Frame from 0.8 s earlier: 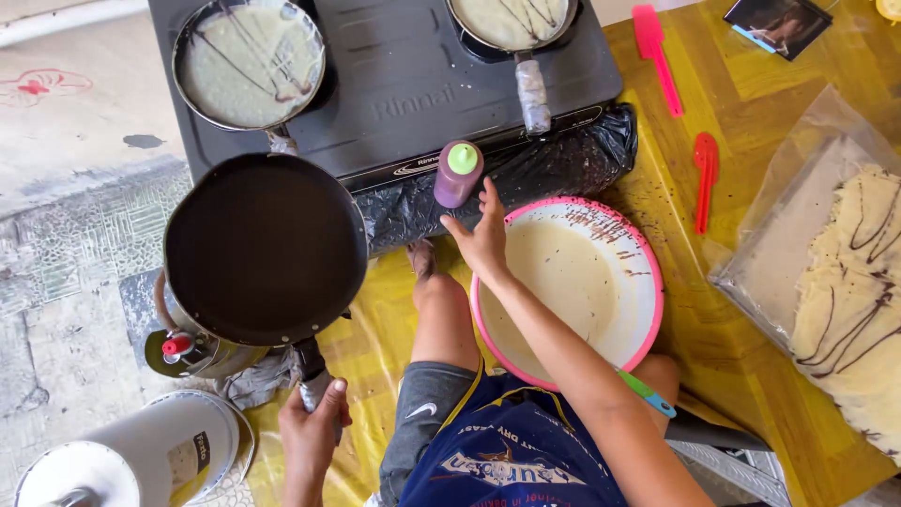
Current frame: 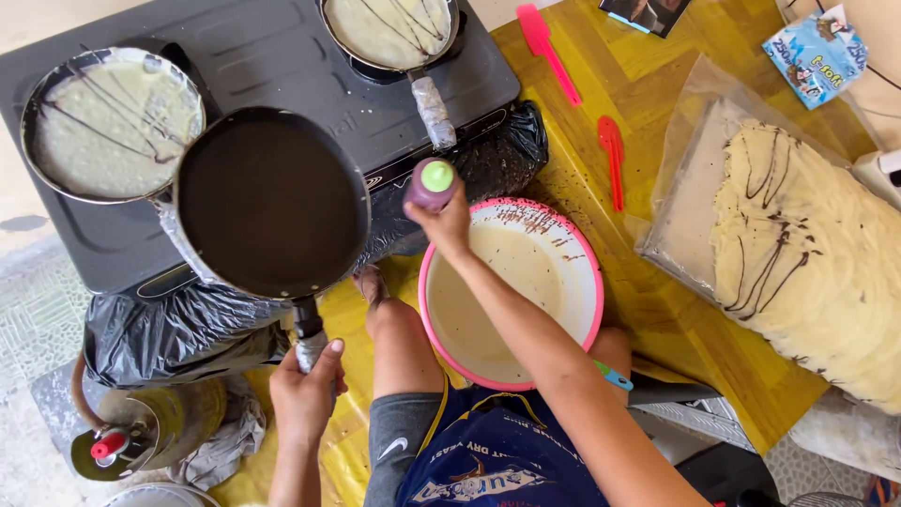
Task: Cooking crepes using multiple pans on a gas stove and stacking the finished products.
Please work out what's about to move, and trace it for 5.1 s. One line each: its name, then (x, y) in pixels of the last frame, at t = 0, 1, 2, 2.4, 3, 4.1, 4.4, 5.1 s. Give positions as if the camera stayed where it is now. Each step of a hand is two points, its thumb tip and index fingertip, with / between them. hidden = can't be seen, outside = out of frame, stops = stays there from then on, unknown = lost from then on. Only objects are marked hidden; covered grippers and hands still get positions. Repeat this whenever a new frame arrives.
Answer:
black frying pan with wrapped handle: (272, 203) (490, 288) (170, 276) (444, 271) (485, 265) (493, 238) (536, 306) (551, 299)
purple squeeze bottle with green cap: (434, 186) (534, 300) (359, 178) (354, 185) stops
metal ladle with green handle: (608, 373) (608, 373) (608, 373) (560, 330) (591, 333) (571, 322) (587, 308) (588, 299)
left hand: (337, 347)/(333, 359) (472, 381)/(458, 392) (310, 429)/(293, 408) (418, 386)/(404, 393) (427, 334)/(402, 334) (475, 342)/(475, 356) (495, 348)/(480, 369) (484, 377)/(471, 390)
right hand: (406, 208)/(442, 167) (545, 332)/(553, 289) (348, 217)/(386, 162) (599, 345)/(593, 347) (636, 367)/(636, 348) (631, 376)/(624, 350) (624, 369)/(632, 346) (619, 366)/(633, 342)

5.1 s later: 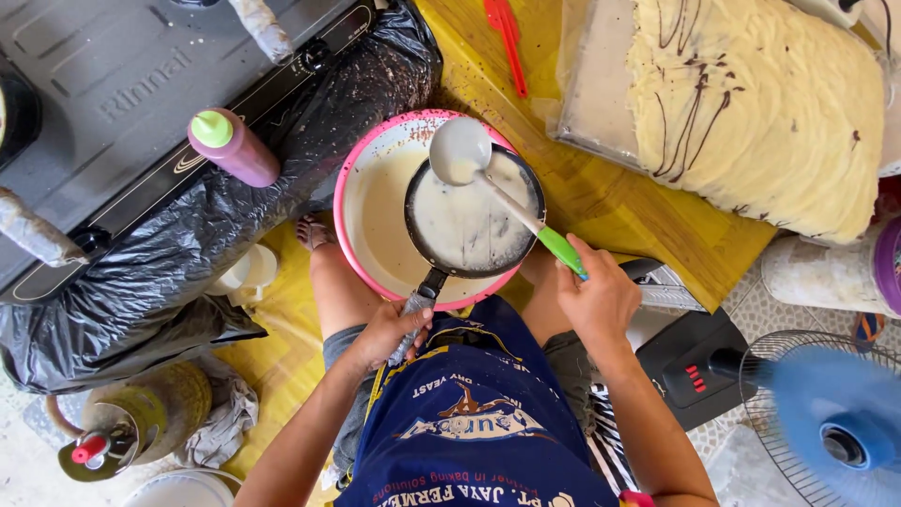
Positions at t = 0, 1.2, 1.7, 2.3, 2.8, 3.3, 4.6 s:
black frying pan with wrapped handle: (474, 213) (411, 206) (401, 183) outside outside stops
black frying pan with wrapped handle: (259, 25) (259, 25) outside outside outside outside (79, 54)
purple squeeze bottle with green cap: (235, 148) (235, 148) (235, 148) (235, 148) (235, 148) (235, 148) (243, 215)
metal ladle with green handle: (510, 203) (494, 274) (512, 272) stops
left hand: (431, 309)/(424, 324) (373, 287)/(357, 299) (394, 282)/(393, 296) outside/(280, 21) (255, 64)/(320, 93) (352, 262)/(376, 279) (293, 206)/(236, 214)
right hand: (562, 264)/(570, 236) (512, 249)/(511, 235) outside/(235, 1) (601, 92)/(564, 68) (717, 146)/(737, 116) (746, 129)/(779, 85) (298, 118)/(282, 142)

